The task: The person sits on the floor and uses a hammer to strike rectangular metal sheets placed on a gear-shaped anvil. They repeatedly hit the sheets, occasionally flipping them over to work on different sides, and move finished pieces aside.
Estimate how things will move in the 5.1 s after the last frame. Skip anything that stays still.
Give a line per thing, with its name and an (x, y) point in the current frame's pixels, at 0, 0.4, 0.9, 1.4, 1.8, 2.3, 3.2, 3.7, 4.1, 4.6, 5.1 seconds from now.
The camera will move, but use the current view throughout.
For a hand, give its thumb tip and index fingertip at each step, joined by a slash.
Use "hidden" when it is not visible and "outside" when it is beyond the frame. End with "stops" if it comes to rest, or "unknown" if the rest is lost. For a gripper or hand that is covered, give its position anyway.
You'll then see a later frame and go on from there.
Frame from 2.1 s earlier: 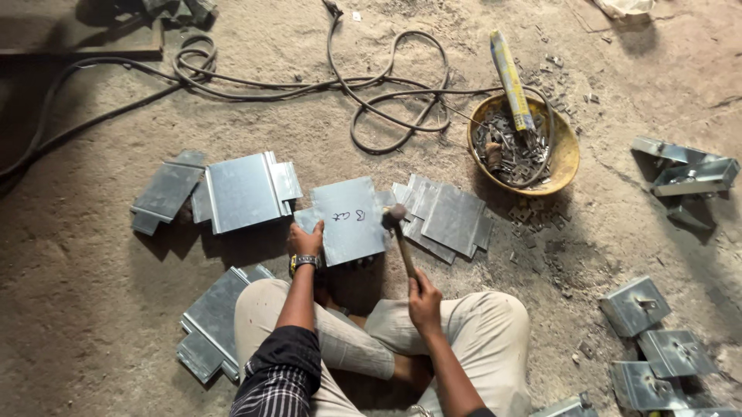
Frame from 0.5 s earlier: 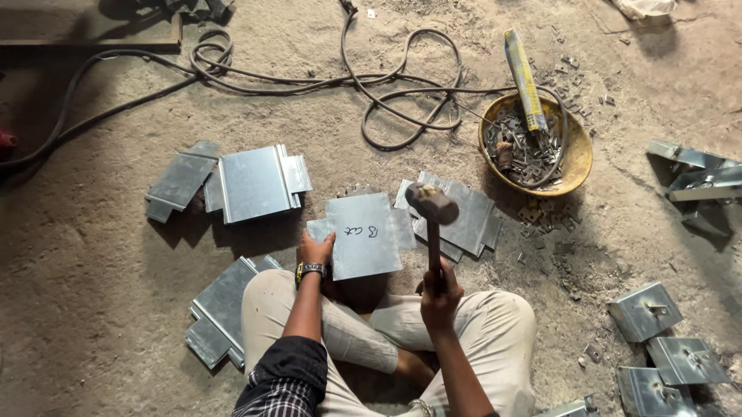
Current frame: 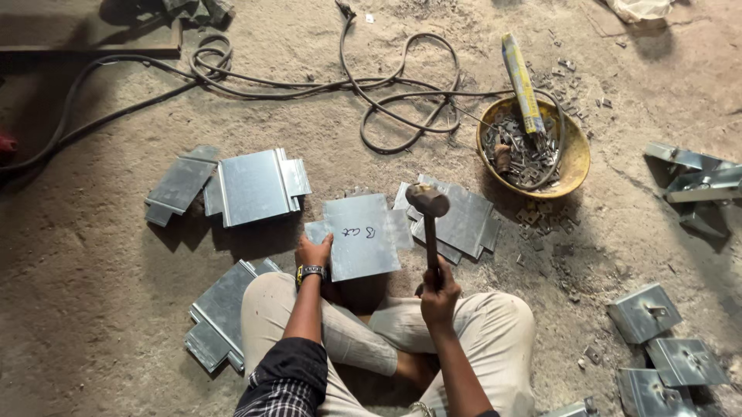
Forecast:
wooden-handled hammer: (430, 229) (408, 231) (425, 213) (415, 227) (425, 222) (425, 224) (410, 229) (413, 232) (409, 230) (418, 232) (419, 234)
metal sheet with black handwriting: (361, 236) (359, 233) (363, 242) (362, 240) (353, 236) (349, 229) (353, 218) (360, 221) (359, 222) (358, 222) (356, 216)

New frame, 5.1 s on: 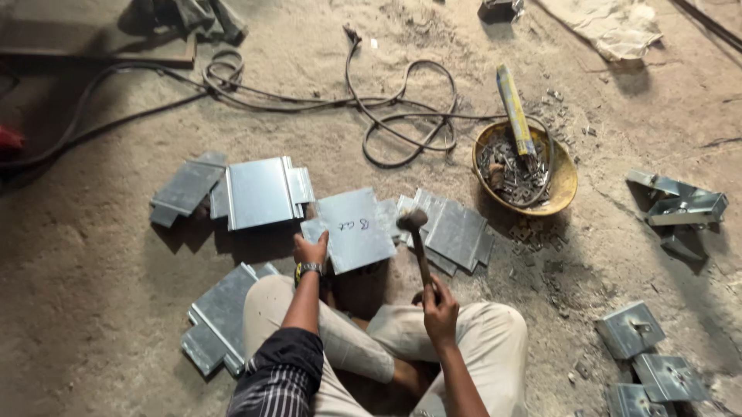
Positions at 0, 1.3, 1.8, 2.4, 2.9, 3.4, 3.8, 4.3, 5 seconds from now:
wooden-handled hammer: (419, 247) (411, 292) (412, 286) (413, 295) (401, 310) (401, 302) (401, 296) (404, 298) (407, 304)
metal sheet with black handwriting: (355, 229) (375, 221) (451, 225) stops
metal sheet with ridged edges and a small dot: (227, 314) (227, 314) (227, 314) (227, 314) (227, 314) (250, 303) (245, 306) (242, 310) (221, 229)
left hand: (330, 231)/(304, 236) (346, 223)/(342, 219) (416, 203)/(397, 181) (223, 318)/(191, 326) (247, 319)/(199, 335) (235, 319)/(201, 339) (238, 313)/(204, 343) (212, 327)/(200, 345) (172, 250)/(169, 253)
right hand: (429, 287)/(427, 275) (409, 311)/(421, 305) (409, 305)/(419, 300) (409, 316)/(420, 311) (411, 320)/(416, 314) (413, 311)/(416, 304) (414, 306)/(415, 302) (415, 306)/(415, 303) (414, 313)/(418, 312)

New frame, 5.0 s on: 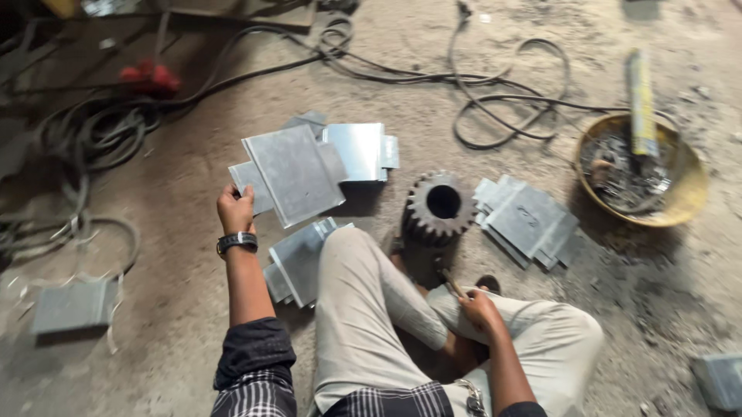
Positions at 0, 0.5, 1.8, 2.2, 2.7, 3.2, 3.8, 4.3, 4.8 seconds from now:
wooden-handled hammer: (453, 286) (455, 277) (476, 215) (705, 203) (487, 205) (532, 218) (675, 264) (559, 193) (472, 219)
metal sheet with ridged edges and a small dot: (292, 175) (431, 216) (423, 230) (425, 227) stops
left hand: (253, 188)/(251, 189) (394, 208)/(390, 207) (404, 225)/(380, 217) (405, 222)/(381, 215) stops
right hand: (458, 296)/(464, 296) (454, 285)/(453, 293) (474, 239)/(466, 251) (593, 236)/(576, 221) (481, 241)/(472, 251) (489, 254)/(489, 241) (551, 254)/(543, 237) (524, 239)/(513, 245) (475, 248)/(465, 259)

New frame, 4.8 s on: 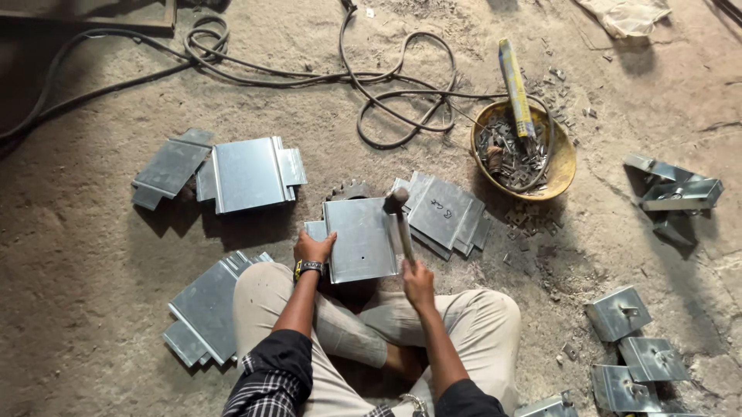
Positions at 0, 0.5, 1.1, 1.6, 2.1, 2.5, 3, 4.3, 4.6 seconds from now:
wooden-handled hammer: (403, 227) (545, 264) (586, 234) (418, 214) (422, 223) (554, 213) (414, 219) (403, 225) (508, 223)
metal sheet with ridged edges and a small dot: (361, 239) (362, 236) (360, 235) (361, 234) (361, 231) (363, 231) (360, 226) (355, 216) (354, 217)
left hand: (337, 235)/(310, 235) (338, 234)/(311, 235) (337, 231)/(311, 233) (336, 227)/(311, 230) (338, 228)/(313, 231) (338, 226)/(312, 229) (336, 221)/(309, 224) (331, 213)/(305, 217) (330, 212)/(303, 216)
right hand: (412, 255)/(404, 267) (469, 267)/(458, 252) (502, 264)/(486, 259) (422, 251)/(418, 266) (418, 252)/(414, 257) (494, 264)/(476, 259) (421, 257)/(413, 274) (407, 255)/(402, 271) (467, 267)/(456, 270)

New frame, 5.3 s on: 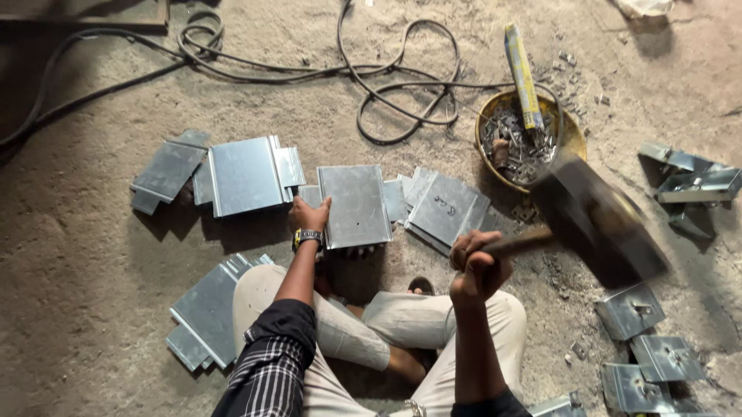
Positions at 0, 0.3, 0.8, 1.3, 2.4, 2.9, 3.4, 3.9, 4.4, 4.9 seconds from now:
wooden-handled hammer: (556, 233) (401, 228) (520, 240) (505, 219) (402, 224) (484, 251) (508, 246) (455, 214) (405, 230) (410, 240)
metal sheet with ridged edges and a small dot: (354, 206) (352, 205) (352, 202) (351, 197) (348, 192) (349, 197) (350, 192) stops
left hand: (329, 198)/(304, 203) (329, 198)/(302, 202) (326, 196)/(301, 203) (328, 194)/(302, 200) (323, 184)/(295, 189) (324, 193)/(298, 199) (325, 187)/(299, 192) stops
right hand: (478, 259)/(467, 256) (406, 252)/(402, 271) (467, 258)/(454, 251) (467, 263)/(452, 263) (407, 257)/(403, 267) (446, 259)/(437, 259) (461, 274)/(452, 269) (441, 259)/(433, 266) (412, 264)/(408, 274) (408, 270)/(407, 276)

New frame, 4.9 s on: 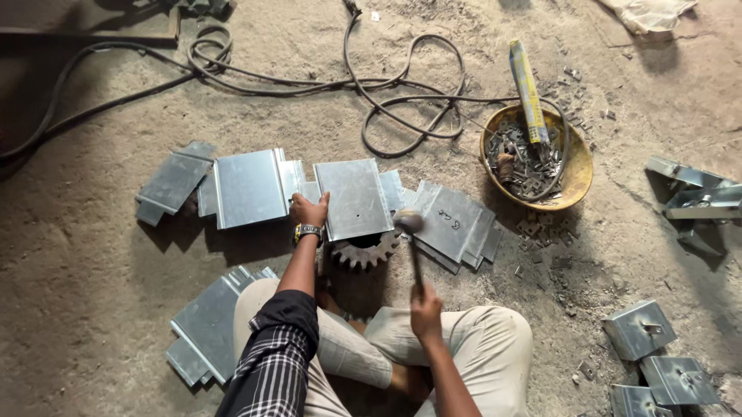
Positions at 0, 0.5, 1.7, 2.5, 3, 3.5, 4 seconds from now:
wooden-handled hammer: (414, 249) (411, 245) (419, 244) (415, 239) (411, 237) (405, 245) (402, 237)
right hand: (412, 279)/(411, 285) (416, 281)/(413, 291) (420, 284)/(413, 280) (418, 279)/(412, 272) (411, 275)/(406, 268) (410, 281)/(408, 283) (409, 268)/(409, 271)

